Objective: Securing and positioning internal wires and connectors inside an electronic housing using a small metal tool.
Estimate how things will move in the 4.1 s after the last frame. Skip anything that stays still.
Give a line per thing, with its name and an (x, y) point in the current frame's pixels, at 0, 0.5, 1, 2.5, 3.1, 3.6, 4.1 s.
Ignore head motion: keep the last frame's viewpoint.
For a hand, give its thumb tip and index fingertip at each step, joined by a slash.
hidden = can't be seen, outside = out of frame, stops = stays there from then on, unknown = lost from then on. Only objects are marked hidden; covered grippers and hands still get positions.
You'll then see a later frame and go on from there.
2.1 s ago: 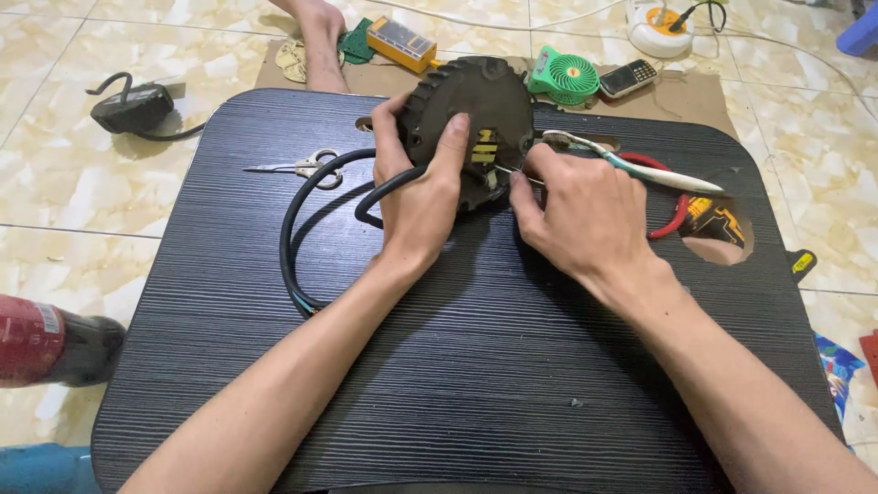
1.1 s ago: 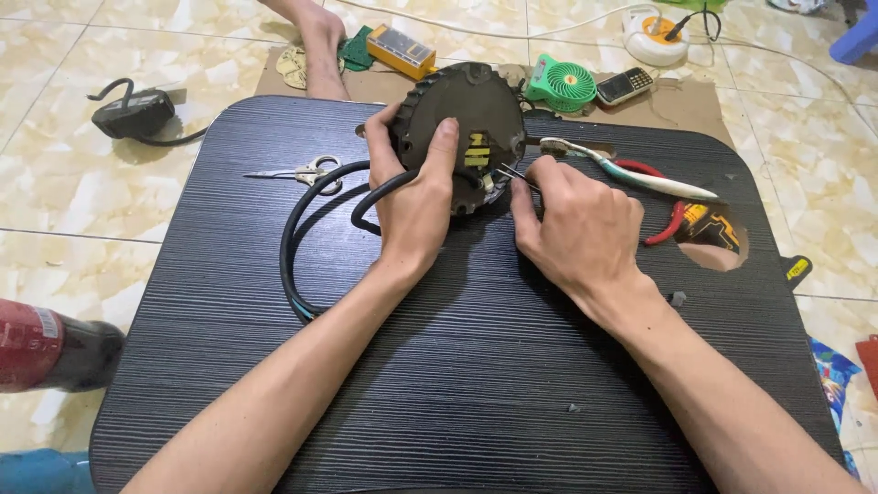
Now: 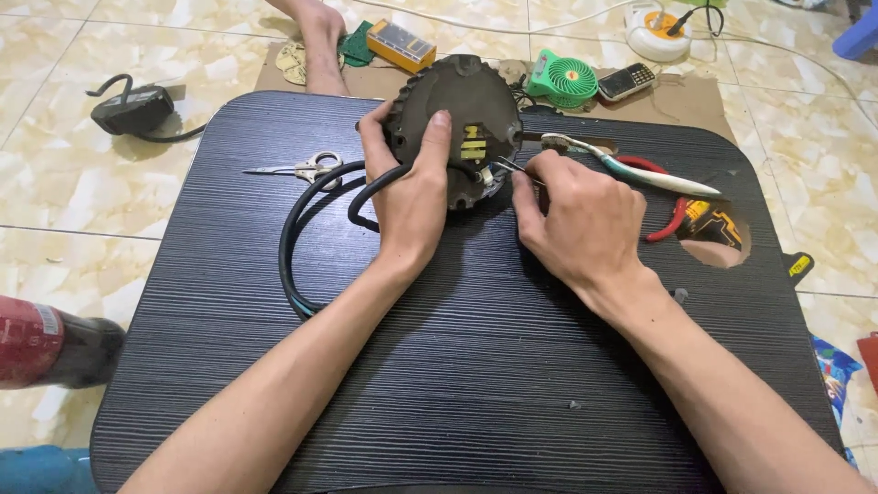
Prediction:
round black finned housing with cable: (457, 126) (458, 127) (449, 126) (452, 126) (451, 132) (441, 128) (435, 126)
metal tweezers: (530, 176) (529, 182) (563, 144) (530, 212) (523, 211) (507, 206) (502, 203)
left hand: (442, 115)/(395, 100) (446, 115)/(397, 98) (429, 111)/(389, 104) (438, 113)/(399, 96) (444, 105)/(394, 102) (430, 104)/(380, 110) (423, 108)/(373, 119)
right hand: (521, 175)/(535, 178) (518, 176)/(527, 180) (552, 148)/(557, 149) (510, 202)/(523, 214) (501, 202)/(514, 205) (486, 191)/(501, 198) (487, 189)/(495, 196)

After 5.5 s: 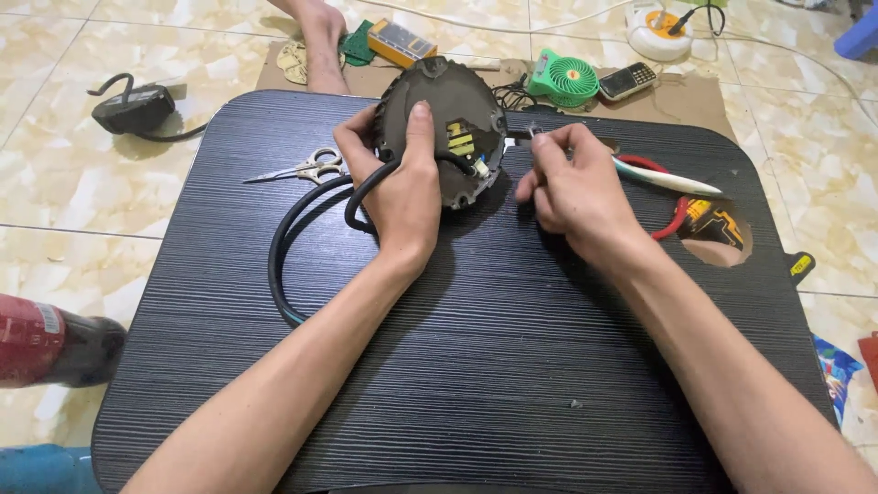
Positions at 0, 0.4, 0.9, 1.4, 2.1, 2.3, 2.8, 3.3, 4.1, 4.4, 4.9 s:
metal tweezers: (543, 162) (522, 217) (517, 213) (498, 200) (492, 189) (500, 212) (507, 225) (508, 224) (531, 165) (543, 203) (518, 223)
left hand: (423, 104)/(377, 107) (424, 102)/(377, 106) (427, 101)/(380, 103) (437, 101)/(383, 102) (418, 106)/(373, 119) (420, 103)/(372, 115) (420, 104)/(372, 108) (421, 104)/(372, 109) (412, 102)/(361, 109) (431, 114)/(372, 92) (436, 118)/(390, 93)
right hand: (543, 136)/(534, 143) (508, 188)/(501, 196) (498, 186)/(506, 203) (479, 178)/(492, 198) (486, 164)/(482, 178) (488, 173)/(491, 180) (490, 192)/(475, 218) (491, 194)/(477, 224) (516, 137)/(500, 159) (529, 181)/(522, 184) (497, 203)/(501, 227)

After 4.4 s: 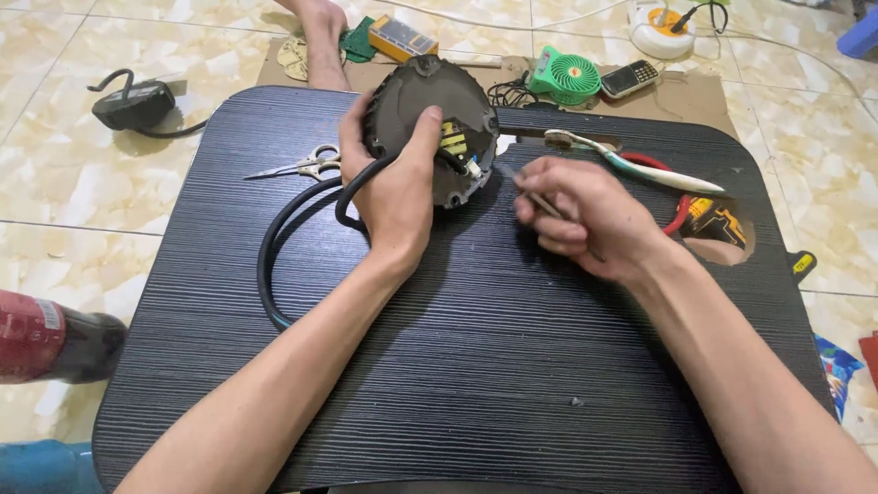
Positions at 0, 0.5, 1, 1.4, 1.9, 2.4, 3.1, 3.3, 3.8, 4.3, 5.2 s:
round black finned housing with cable: (431, 128) (440, 129) (449, 134) (445, 133) (433, 129) (431, 132) (434, 134) (438, 136) (436, 134) (437, 132) (446, 137)
metal tweezers: (545, 204) (519, 225) (519, 220) (506, 212) (493, 203) (506, 196) (562, 183) (544, 216) (551, 208) (520, 222) (507, 210)
left hand: (433, 115)/(374, 93) (438, 119)/(391, 93) (448, 122)/(402, 89) (445, 112)/(392, 90) (428, 106)/(373, 97) (423, 107)/(371, 102) (423, 111)/(374, 104) (424, 113)/(373, 104) (420, 111)/(372, 102) (429, 110)/(377, 99) (447, 111)/(391, 97)
right hand: (531, 182)/(524, 186) (499, 204)/(502, 228) (493, 200)/(506, 222) (484, 204)/(502, 212) (475, 189)/(488, 198) (498, 177)/(503, 186) (567, 125)/(562, 138) (533, 156)/(527, 166) (519, 167)/(520, 175) (500, 203)/(492, 218) (492, 201)/(505, 210)

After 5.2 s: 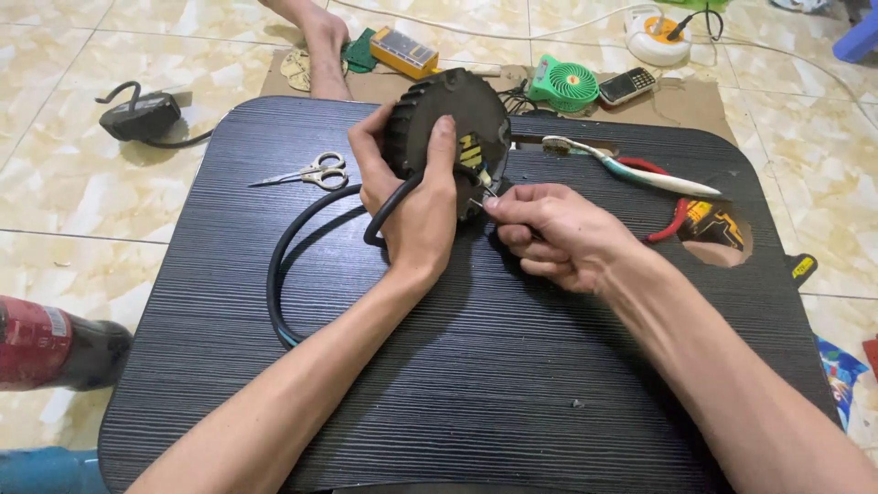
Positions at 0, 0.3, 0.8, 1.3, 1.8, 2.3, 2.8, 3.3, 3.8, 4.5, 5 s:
metal tweezers: (508, 213) (502, 209) (494, 206) (493, 206) (502, 228) (509, 212) (494, 197) (501, 222) (508, 225) (522, 235) (503, 216)
left hand: (448, 115)/(392, 100) (432, 113)/(380, 103) (426, 111)/(376, 108) (421, 117)/(369, 112) (422, 112)/(377, 109) (441, 115)/(393, 96) (438, 115)/(381, 96) (434, 115)/(383, 99) (432, 114)/(385, 98) (432, 116)/(383, 102) (428, 113)/(377, 104)
right hand: (493, 204)/(506, 213) (484, 197)/(497, 209) (484, 195)/(481, 210) (483, 198)/(477, 209) (490, 194)/(490, 208) (490, 200)/(504, 208) (479, 183)/(486, 196) (482, 194)/(489, 202) (484, 204)/(491, 210) (493, 211)/(500, 215) (481, 199)/(491, 201)

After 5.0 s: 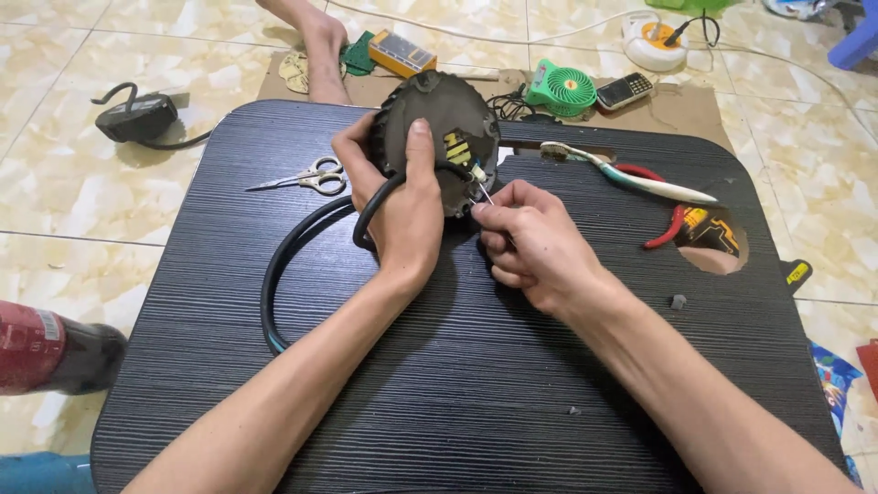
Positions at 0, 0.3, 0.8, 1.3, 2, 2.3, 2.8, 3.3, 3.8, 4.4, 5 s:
metal tweezers: (499, 222) (486, 208) (485, 211) (495, 217) (491, 218) (490, 218) (502, 212) (498, 214) (518, 243) (491, 233) (490, 224)
right hand: (478, 206)/(487, 207) (470, 200)/(477, 205) (474, 200)/(479, 196) (484, 214)/(477, 176) (474, 217)/(474, 191) (474, 213)/(474, 189) (487, 208)/(486, 184) (480, 216)/(477, 186) (478, 212)/(486, 212) (469, 201)/(489, 193) (470, 200)/(481, 188)

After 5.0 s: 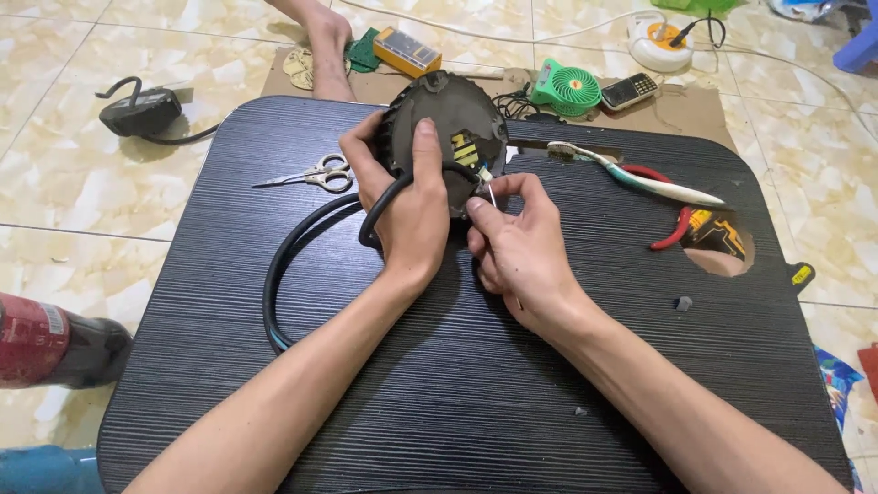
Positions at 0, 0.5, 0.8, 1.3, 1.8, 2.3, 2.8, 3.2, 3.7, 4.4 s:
metal tweezers: (497, 222) (523, 211) (543, 174) (524, 228) (529, 230) (491, 207) (486, 205) (507, 227) (521, 202) (508, 202)
right hand: (477, 198)/(488, 186) (506, 184)/(512, 174) (527, 156)/(536, 144) (509, 209)/(497, 210) (502, 200)/(504, 214) (478, 191)/(484, 202) (478, 192)/(478, 199) (485, 193)/(492, 204) (508, 186)/(512, 190) (474, 189)/(484, 193)

